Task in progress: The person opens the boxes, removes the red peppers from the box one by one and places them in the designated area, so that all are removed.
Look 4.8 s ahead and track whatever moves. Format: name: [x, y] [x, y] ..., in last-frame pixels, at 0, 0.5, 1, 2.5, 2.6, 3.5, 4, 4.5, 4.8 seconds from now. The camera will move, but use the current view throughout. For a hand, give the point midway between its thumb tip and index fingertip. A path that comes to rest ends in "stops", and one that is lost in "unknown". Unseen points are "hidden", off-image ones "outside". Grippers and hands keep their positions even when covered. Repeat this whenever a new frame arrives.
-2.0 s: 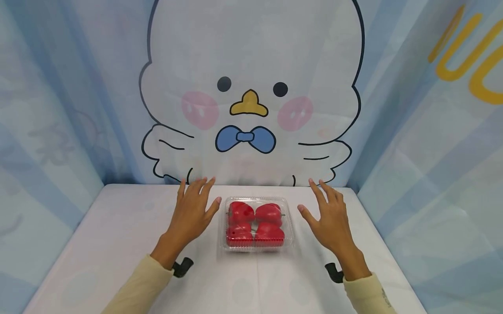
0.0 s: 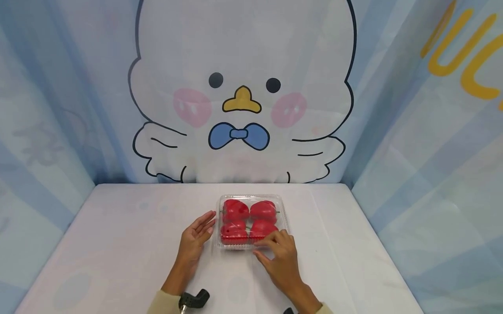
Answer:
right hand: [256, 247] [255, 245] [255, 244] [257, 239] [257, 238] [259, 230] [262, 224] [264, 211] [268, 206]

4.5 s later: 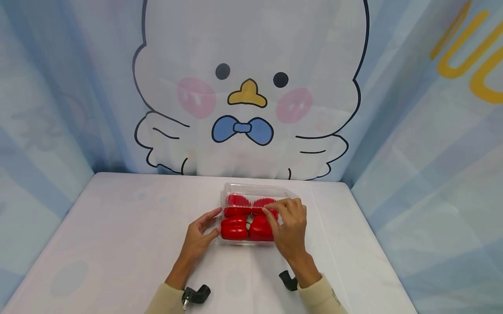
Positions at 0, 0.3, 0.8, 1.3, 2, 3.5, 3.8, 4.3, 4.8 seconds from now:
clear plastic clamshell box: [254, 214] [253, 214] [254, 212] [254, 211] [254, 208] [253, 202] stops
right hand: [266, 207] [271, 202] [284, 194] [289, 191] [290, 187] [290, 179] [289, 177] [286, 173] [283, 174]

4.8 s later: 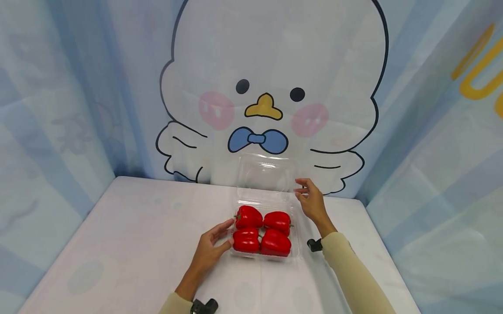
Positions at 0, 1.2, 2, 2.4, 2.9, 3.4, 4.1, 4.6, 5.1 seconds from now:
right hand: [297, 186] [296, 188] [292, 196] [287, 206] [281, 220] [276, 232] stops

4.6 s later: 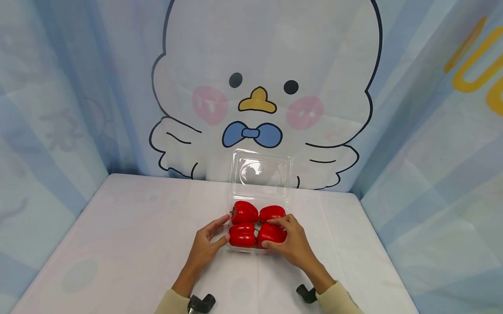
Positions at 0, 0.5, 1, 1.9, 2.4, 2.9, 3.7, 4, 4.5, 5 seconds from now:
red bell pepper: [272, 235] [273, 235] [277, 230] [289, 219] [297, 215] [304, 212] [312, 212] [313, 213] stops
right hand: [266, 231] [269, 229] [273, 225] [283, 215] [291, 211] [300, 207] [310, 207] stops

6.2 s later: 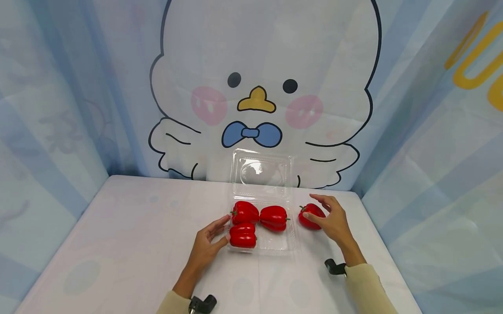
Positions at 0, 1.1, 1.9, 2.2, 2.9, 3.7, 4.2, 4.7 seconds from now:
red bell pepper: [273, 218] [273, 218] [273, 218] [273, 217] [274, 216] [282, 215] [291, 217] [298, 222]
right hand: [309, 204] [281, 211] [271, 215] [270, 217] [272, 215] [282, 213] [291, 215] [298, 219]

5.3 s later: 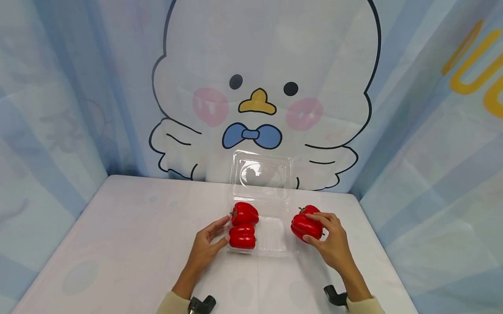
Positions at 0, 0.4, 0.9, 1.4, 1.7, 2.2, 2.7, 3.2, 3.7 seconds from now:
red bell pepper: [307, 227] [312, 230] [315, 236] [314, 238] stops
right hand: [307, 225] [312, 227] [315, 231] [315, 234] [316, 235] [314, 236] [314, 233] [310, 228] [300, 226]

